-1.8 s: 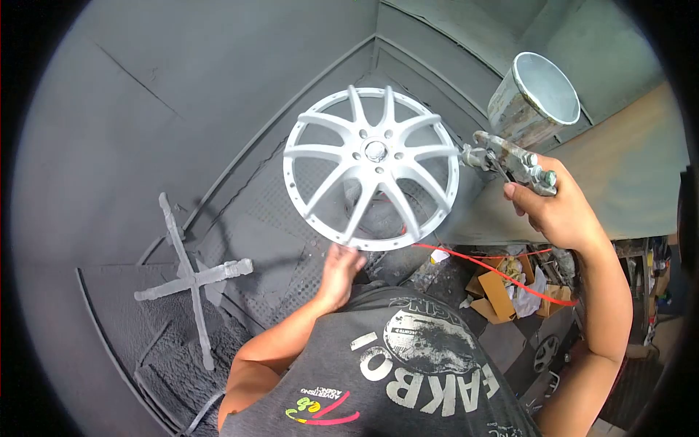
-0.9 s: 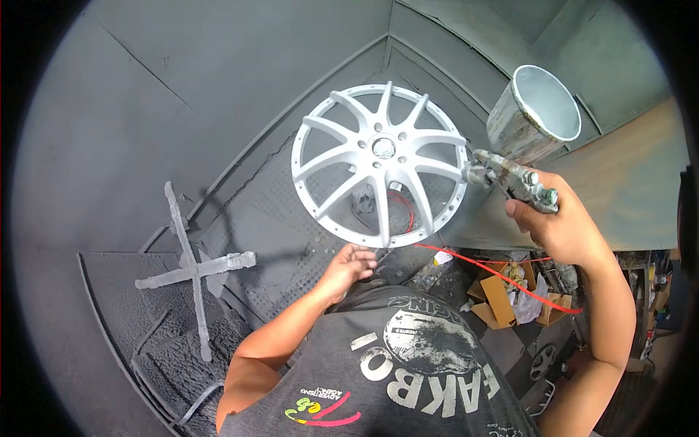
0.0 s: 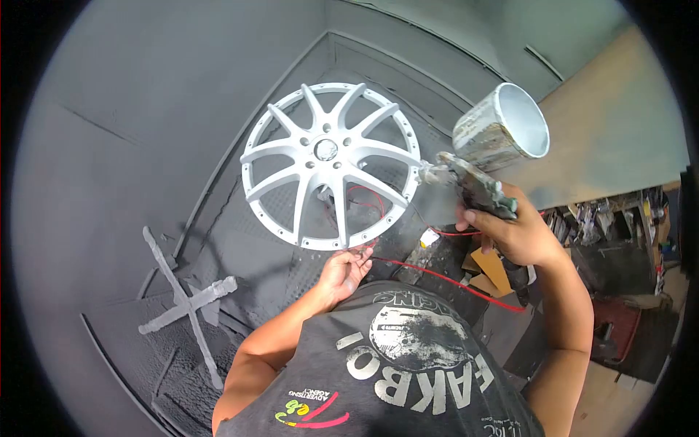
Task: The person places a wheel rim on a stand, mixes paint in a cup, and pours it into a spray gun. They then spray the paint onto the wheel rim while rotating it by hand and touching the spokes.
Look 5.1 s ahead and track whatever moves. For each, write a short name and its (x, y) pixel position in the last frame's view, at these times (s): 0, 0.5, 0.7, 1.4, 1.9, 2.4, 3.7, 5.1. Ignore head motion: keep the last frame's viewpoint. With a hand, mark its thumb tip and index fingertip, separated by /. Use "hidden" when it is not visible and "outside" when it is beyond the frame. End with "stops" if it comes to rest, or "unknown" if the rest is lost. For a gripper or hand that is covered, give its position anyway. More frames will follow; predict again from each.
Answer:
metal spray gun with paint cup: (483, 164) (516, 148) (519, 156) (496, 177) (514, 169) (508, 188) (495, 200) (500, 211)
left hand: (359, 253)/(360, 243) (348, 260)/(347, 247) (336, 264)/(335, 245) (355, 261)/(357, 243) (317, 257)/(316, 245) (294, 244)/(292, 227) (340, 262)/(338, 246) (284, 245)/(283, 232)
right hand: (469, 213)/(460, 195) (495, 179)/(496, 182) (499, 181)/(496, 182) (484, 214)/(479, 196) (498, 196)/(498, 176) (495, 219)/(492, 196) (471, 230)/(473, 200) (480, 236)/(485, 208)

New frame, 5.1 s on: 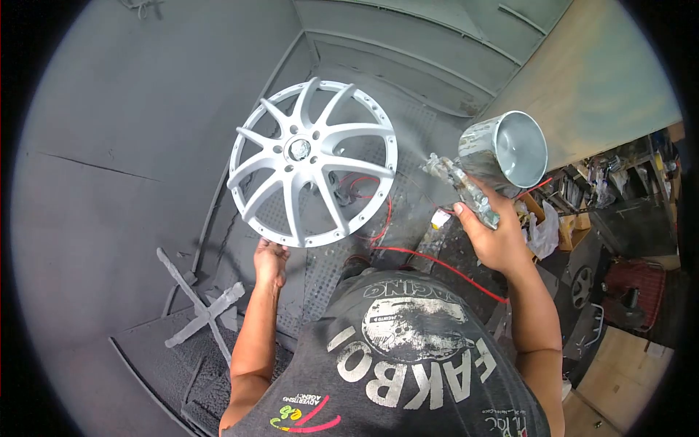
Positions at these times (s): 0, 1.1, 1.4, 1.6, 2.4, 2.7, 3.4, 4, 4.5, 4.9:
metal spray gun with paint cup: (481, 175) (375, 244) (372, 245) (391, 224) (382, 244) (366, 238) (378, 208) (352, 242) (377, 200) (361, 220)
left hand: (281, 243)/(279, 230) (342, 257)/(328, 234) (361, 257)/(357, 236) (325, 255)/(315, 242) (371, 265)/(376, 250) (328, 255)/(319, 239) (342, 264)/(334, 241) (350, 265)/(349, 252) (311, 255)/(301, 234) (361, 273)/(366, 250)
right hand: (461, 206)/(464, 175) (382, 288)/(368, 257) (377, 289)/(360, 255) (392, 266)/(381, 232) (391, 280)/(375, 249) (369, 277)/(354, 245) (376, 247)/(367, 211) (357, 281)/(337, 250) (371, 239)/(362, 203) (364, 258)/(352, 223)

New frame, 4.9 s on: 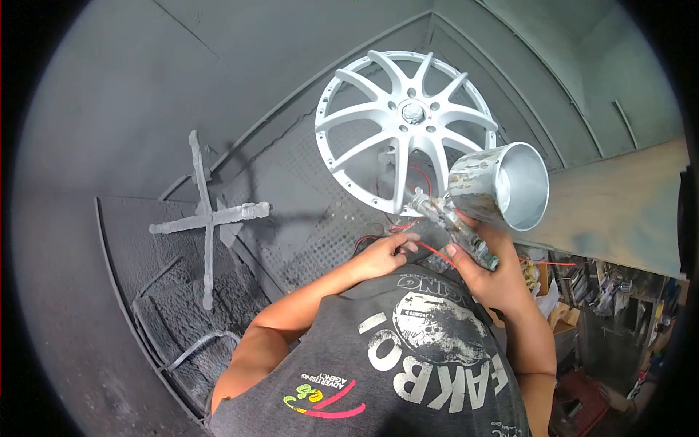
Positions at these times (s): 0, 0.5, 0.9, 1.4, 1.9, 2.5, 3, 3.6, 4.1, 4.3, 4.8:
metal spray gun with paint cup: (472, 212) (448, 214) (491, 197) (455, 212) (459, 207) (506, 271) (494, 284) (495, 281) (540, 184) (505, 52) (475, 15)
left hand: (402, 255)/(417, 237) (386, 235)/(391, 221) (363, 210)/(362, 182) (406, 245)/(410, 218) (422, 272)/(429, 273) (487, 252)/(481, 254) (471, 275)/(467, 281) (466, 278)/(460, 280) (412, 252)/(421, 265) (344, 183)/(356, 192) (312, 104)/(329, 115)
right hand: (456, 247)/(461, 210) (431, 252)/(429, 214) (469, 227)/(475, 189) (440, 248)/(442, 211) (441, 242)/(441, 203) (489, 285)/(486, 275) (481, 301)/(479, 299) (484, 303)/(478, 294) (519, 222)/(512, 198) (484, 84)/(480, 80) (466, 38)/(476, 44)

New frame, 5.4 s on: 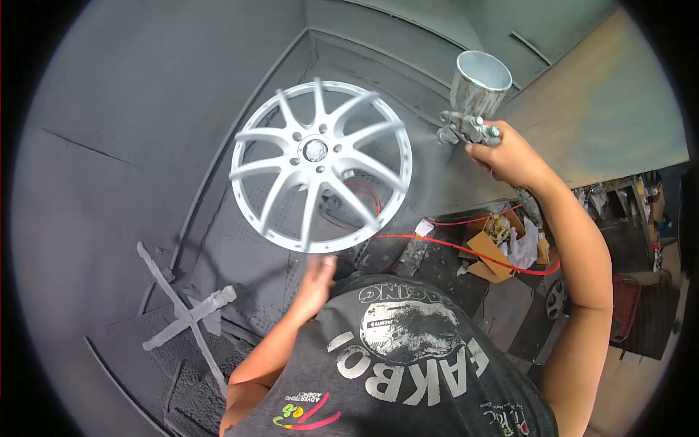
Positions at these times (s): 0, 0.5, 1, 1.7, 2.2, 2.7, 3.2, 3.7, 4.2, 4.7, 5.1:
metal spray gun with paint cup: (472, 115) (478, 172) (417, 226) (260, 146) (354, 71) (453, 153) (356, 209) (313, 116) (431, 103) (432, 99) (467, 85)
left hand: (330, 256)/(322, 248) (333, 265)/(334, 252) (372, 281)/(385, 275) (302, 259)/(299, 238) (282, 260)/(279, 238) (372, 290)/(388, 277) (364, 274)/(371, 263) (336, 260)/(339, 248) (344, 258)/(347, 245) (346, 257)/(343, 247) (343, 258)/(341, 248)
right hand: (469, 146)/(476, 150) (478, 209)/(479, 199) (426, 263)/(411, 235) (267, 182)/(260, 164) (356, 104)/(350, 91) (454, 185)/(456, 164) (360, 254)/(346, 223) (314, 158)/(316, 156) (423, 140)/(413, 122) (426, 148)/(432, 150) (458, 116)/(461, 116)

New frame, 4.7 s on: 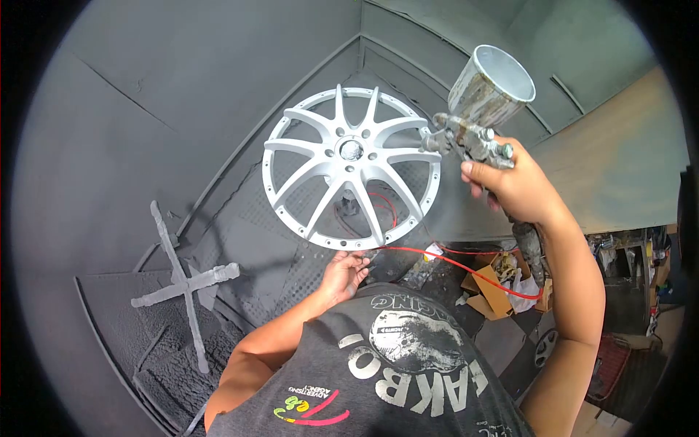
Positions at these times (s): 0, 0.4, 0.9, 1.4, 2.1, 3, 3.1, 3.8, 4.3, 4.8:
metal spray gun with paint cup: (476, 122) (507, 117) (470, 117) (487, 98) (467, 125) (468, 136) (470, 131) (467, 141) (475, 129) (504, 138)
left hand: (359, 259)/(358, 248) (356, 259)/(356, 249) (351, 261)/(352, 248) (307, 244)/(308, 231) (336, 256)/(334, 242) (295, 242)/(326, 241) (292, 243)/(322, 240) (257, 231)/(285, 221) (265, 226)/(291, 224) (242, 205)/(271, 200)
right hand: (463, 166)/(467, 169) (494, 144)/(496, 145) (463, 161)/(465, 164) (475, 127)/(478, 133) (454, 162)/(459, 164) (457, 177)/(460, 177) (458, 170)/(461, 167) (457, 184)/(456, 180) (462, 171)/(462, 168) (486, 168)/(483, 162)

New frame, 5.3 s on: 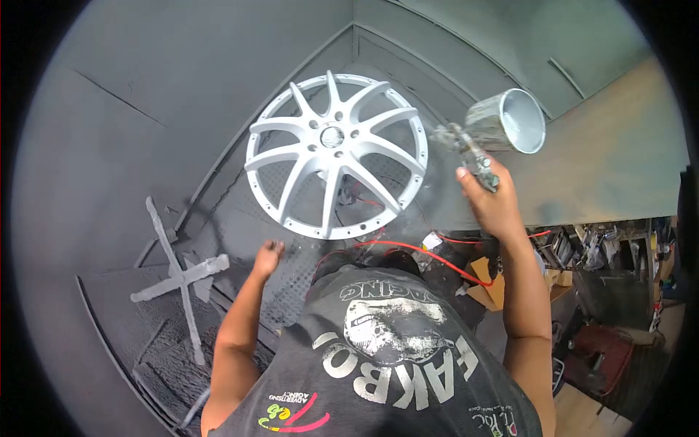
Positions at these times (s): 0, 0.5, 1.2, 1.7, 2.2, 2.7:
metal spray gun with paint cup: (483, 142) (508, 240) (350, 390) outside outside outside
left hand: (282, 241)/(281, 243) (365, 364)/(358, 357) (377, 425)/(376, 423) outside/(377, 435) outside/(408, 436) outside
right hand: (463, 169)/(463, 154) (489, 263)/(486, 258) (355, 392)/(337, 373) outside/(278, 433) outside outside

